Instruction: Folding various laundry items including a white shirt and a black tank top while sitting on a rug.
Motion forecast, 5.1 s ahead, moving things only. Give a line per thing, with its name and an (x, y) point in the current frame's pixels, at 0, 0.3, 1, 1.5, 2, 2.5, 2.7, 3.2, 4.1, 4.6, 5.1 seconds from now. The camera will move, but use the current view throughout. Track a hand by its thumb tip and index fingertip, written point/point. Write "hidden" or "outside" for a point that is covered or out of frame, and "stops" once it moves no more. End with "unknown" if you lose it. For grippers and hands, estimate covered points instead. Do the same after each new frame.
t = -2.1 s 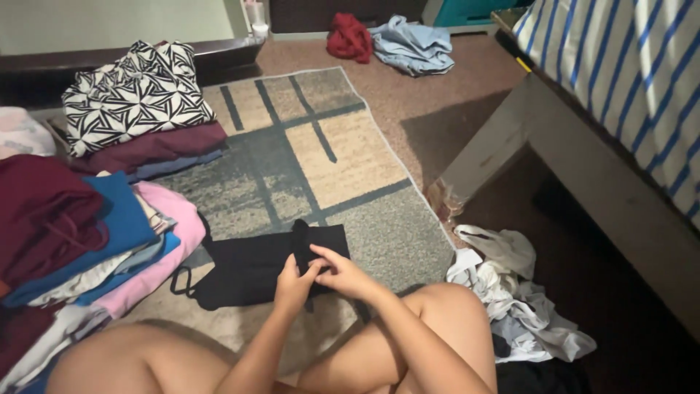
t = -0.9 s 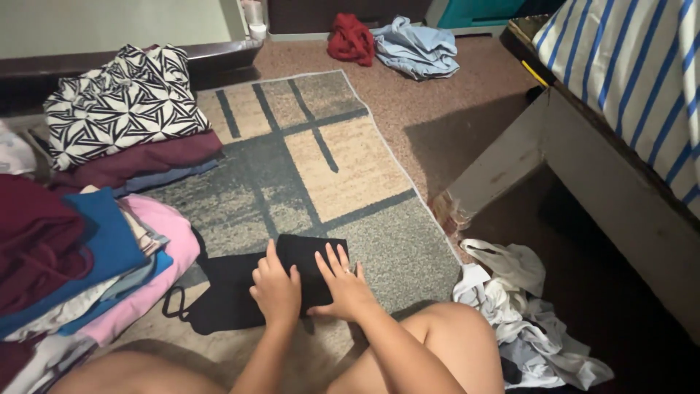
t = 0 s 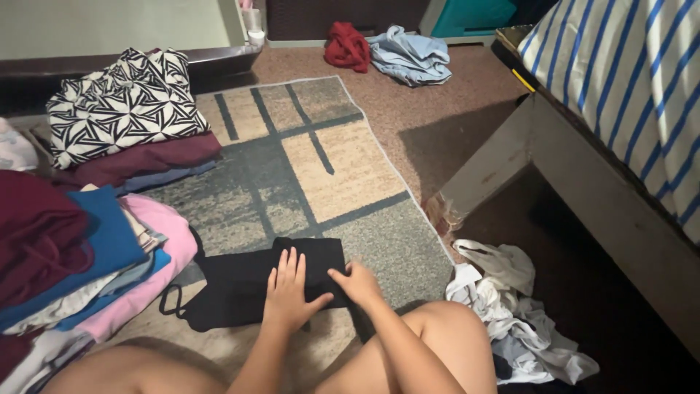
black tank top: (260, 285) (265, 284) (270, 283) (279, 287) (313, 281) (293, 279) (280, 283) (271, 289) (255, 285) (258, 287) (274, 295)
left hand: (328, 296)/(301, 250) (338, 317)/(322, 256) (317, 280)/(302, 247) (334, 292)/(330, 258) (322, 299)/(318, 267) (271, 262)/(276, 253) (263, 246)/(278, 248) (270, 265)/(272, 252) (227, 271)/(189, 280) (235, 281)/(207, 278) (252, 268)/(232, 280)
right hand: (333, 269)/(348, 271) (333, 272)/(347, 271) (320, 269)/(345, 249) (338, 267)/(328, 268) (372, 264)/(363, 258) (305, 274)/(313, 250) (289, 296)/(294, 259) (287, 325)/(300, 260) (280, 295)/(292, 272) (285, 292)/(295, 284) (287, 304)/(290, 283)

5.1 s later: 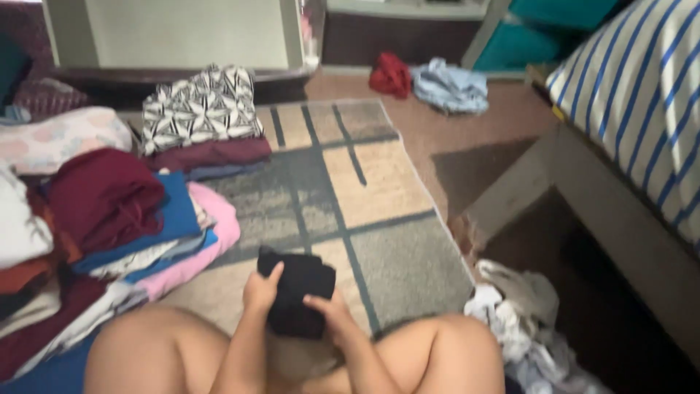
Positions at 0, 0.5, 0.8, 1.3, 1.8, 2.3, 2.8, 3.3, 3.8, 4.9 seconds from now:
black tank top: (297, 291) (308, 285) (319, 275) (228, 251) (93, 180) (92, 196) (100, 185) (95, 196) (94, 206) (94, 206)
left hand: (280, 267)/(260, 277) (274, 257)/(273, 276) (280, 246)/(304, 258) (195, 233)/(192, 217) (42, 180)/(95, 176) (48, 190)/(8, 169) (117, 174)/(86, 143) (145, 190)/(128, 159) (228, 196)/(237, 173) (468, 312)/(481, 295)
right hand: (308, 300)/(312, 283) (326, 288)/(334, 264) (337, 281)/(340, 254) (265, 252)/(265, 233) (124, 153)/(109, 123) (136, 177)/(134, 164) (133, 171)/(118, 140) (162, 206)/(142, 178) (227, 205)/(221, 187) (480, 311)/(477, 304)

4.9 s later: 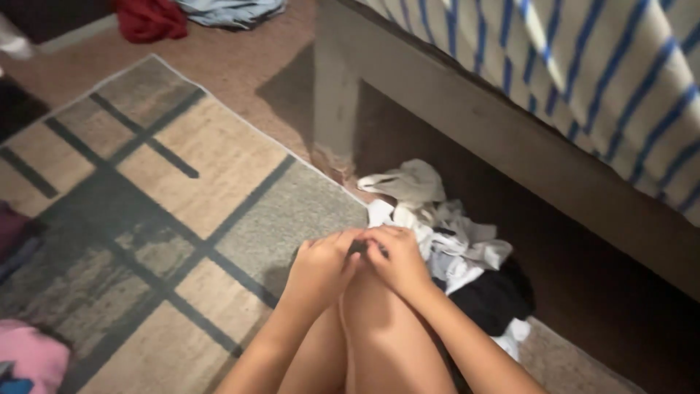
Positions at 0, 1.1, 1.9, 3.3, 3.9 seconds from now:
white strappy camisole top: (407, 183) (407, 183) (382, 201) outside outside
left hand: (355, 258)/(359, 234) (395, 322)/(387, 280) (336, 321)/(336, 296) outside outside
right hand: (370, 245)/(364, 238) (427, 261)/(426, 241) (389, 200)/(395, 191) outside (207, 241)/(173, 236)

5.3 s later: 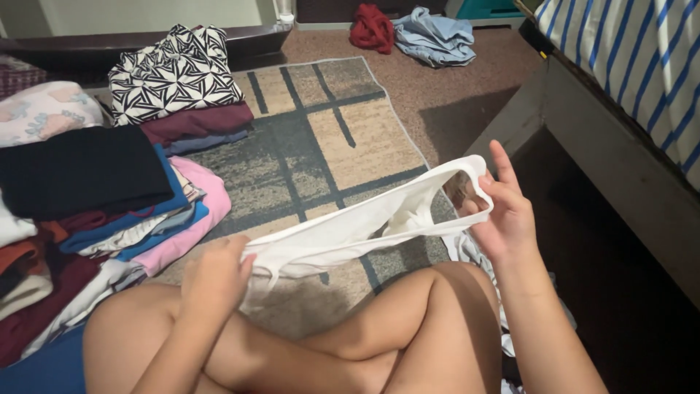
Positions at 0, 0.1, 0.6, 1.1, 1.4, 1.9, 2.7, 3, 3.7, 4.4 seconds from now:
white strappy camisole top: (355, 228) (346, 229) (335, 221) (346, 265) (322, 273) (321, 265) (308, 207) (308, 222) (307, 226) (324, 224)
left hand: (255, 254)/(247, 244) (241, 243)/(232, 234) (190, 219)/(225, 225) (249, 254)/(252, 261) (207, 247)/(209, 255) (220, 239)/(214, 244) (212, 255)/(200, 259) (245, 254)/(223, 257) (257, 218)/(260, 217) (283, 203)/(308, 209)
right hand: (485, 185)/(492, 145) (485, 182)/(494, 144) (490, 177)/(499, 142) (496, 178)/(500, 146) (471, 189)/(470, 159) (424, 223)/(425, 223) (396, 231)/(392, 224) (380, 260)/(383, 251) (358, 229)/(361, 225) (355, 223)/(346, 221)

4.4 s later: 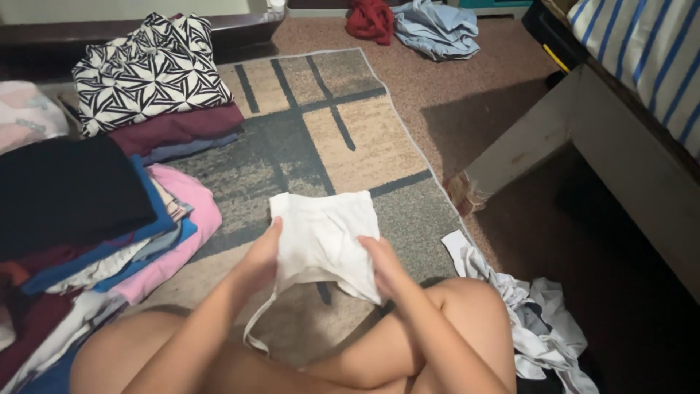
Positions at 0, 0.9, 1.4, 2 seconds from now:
white strappy camisole top: (326, 241) (249, 226) (287, 239) (291, 263)
left hand: (281, 220)/(308, 225) (228, 234)/(241, 222) (270, 251)/(286, 235) (284, 275)/(282, 253)
right hand: (360, 240)/(349, 236) (358, 266)/(354, 255) (347, 266)/(336, 269) (317, 254)/(299, 248)

